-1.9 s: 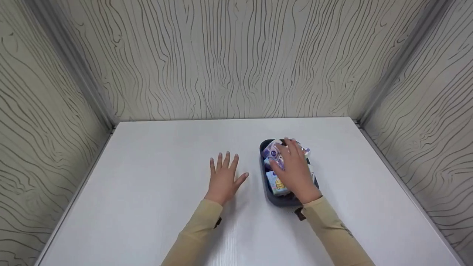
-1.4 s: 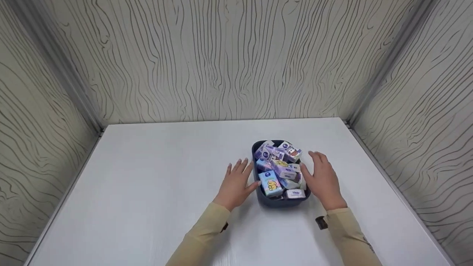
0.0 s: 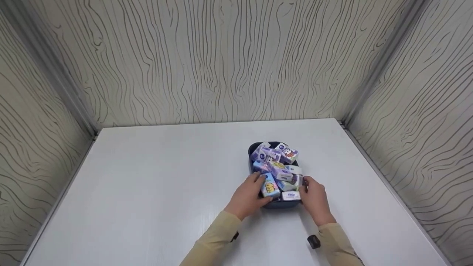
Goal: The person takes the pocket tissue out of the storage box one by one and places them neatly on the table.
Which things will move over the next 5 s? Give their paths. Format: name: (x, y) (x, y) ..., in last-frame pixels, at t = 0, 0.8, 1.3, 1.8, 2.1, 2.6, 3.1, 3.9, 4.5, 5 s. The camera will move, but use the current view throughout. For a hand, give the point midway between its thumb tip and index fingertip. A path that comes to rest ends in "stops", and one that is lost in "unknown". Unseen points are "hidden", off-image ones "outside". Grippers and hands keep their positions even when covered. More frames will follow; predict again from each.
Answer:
blue tissue pack with yellow cartoon: (270, 186) (236, 179) (208, 184) (195, 178) (188, 170) (185, 163) (184, 163) (178, 162) stops
left hand: (274, 192) (241, 185) (215, 190) (199, 187) (194, 181) (192, 175) (193, 173) (253, 171) (288, 183) (287, 183)

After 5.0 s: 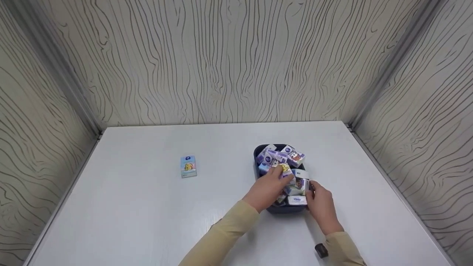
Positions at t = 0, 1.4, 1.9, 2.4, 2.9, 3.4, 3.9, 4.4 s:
purple tissue pack with yellow cartoon: (285, 172) (235, 162) (212, 170) (204, 164) (195, 162) stops
left hand: (294, 187) (245, 178) (223, 186) (215, 180) (206, 178) (214, 176) (254, 175) (295, 192)

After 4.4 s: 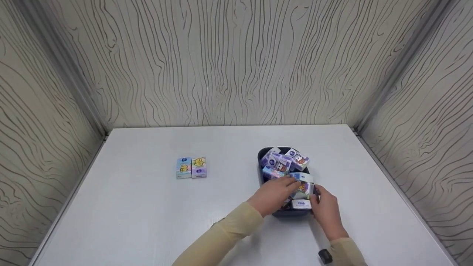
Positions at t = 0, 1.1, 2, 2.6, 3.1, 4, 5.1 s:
blue and green tissue pack: (295, 191) (287, 179) (239, 180) (228, 181) (215, 166) stops
left hand: (299, 196) (293, 198) (250, 193) (240, 197) (229, 181) (231, 178) (312, 212)

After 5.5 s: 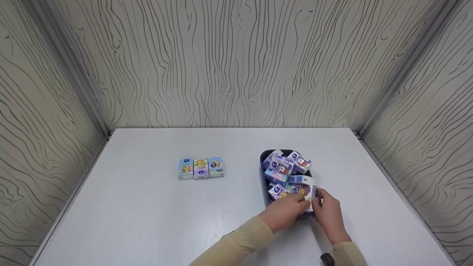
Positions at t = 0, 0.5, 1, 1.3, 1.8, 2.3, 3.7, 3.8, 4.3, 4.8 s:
white and purple tissue pack: (306, 205) (301, 189) (256, 169) (249, 181) (242, 182) (238, 168) (226, 165) stops
left hand: (311, 214) (304, 197) (263, 177) (256, 189) (251, 196) (249, 182) (286, 190) (293, 198) (301, 207) (299, 207)

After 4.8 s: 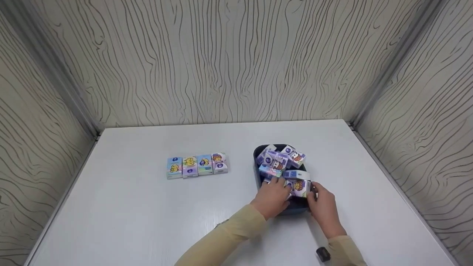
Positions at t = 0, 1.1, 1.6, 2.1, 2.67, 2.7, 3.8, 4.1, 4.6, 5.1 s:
purple tissue pack with lion cartoon: (278, 190) (277, 185) (249, 177) (249, 187) (240, 166) (240, 166) (233, 159) stops
left hand: (294, 202) (284, 190) (258, 184) (256, 196) (254, 180) (253, 179) (253, 166) (264, 161) (281, 164) (280, 168)

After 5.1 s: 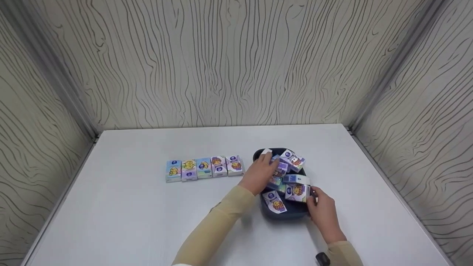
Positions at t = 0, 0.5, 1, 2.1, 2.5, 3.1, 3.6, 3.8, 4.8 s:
purple tissue pack with white cartoon: (279, 166) (278, 167) (276, 167) (220, 189) (187, 195) (178, 199) (173, 193) stops
left hand: (279, 172) (278, 173) (277, 176) (223, 198) (192, 204) (186, 212) (183, 208) (182, 205) (230, 195)

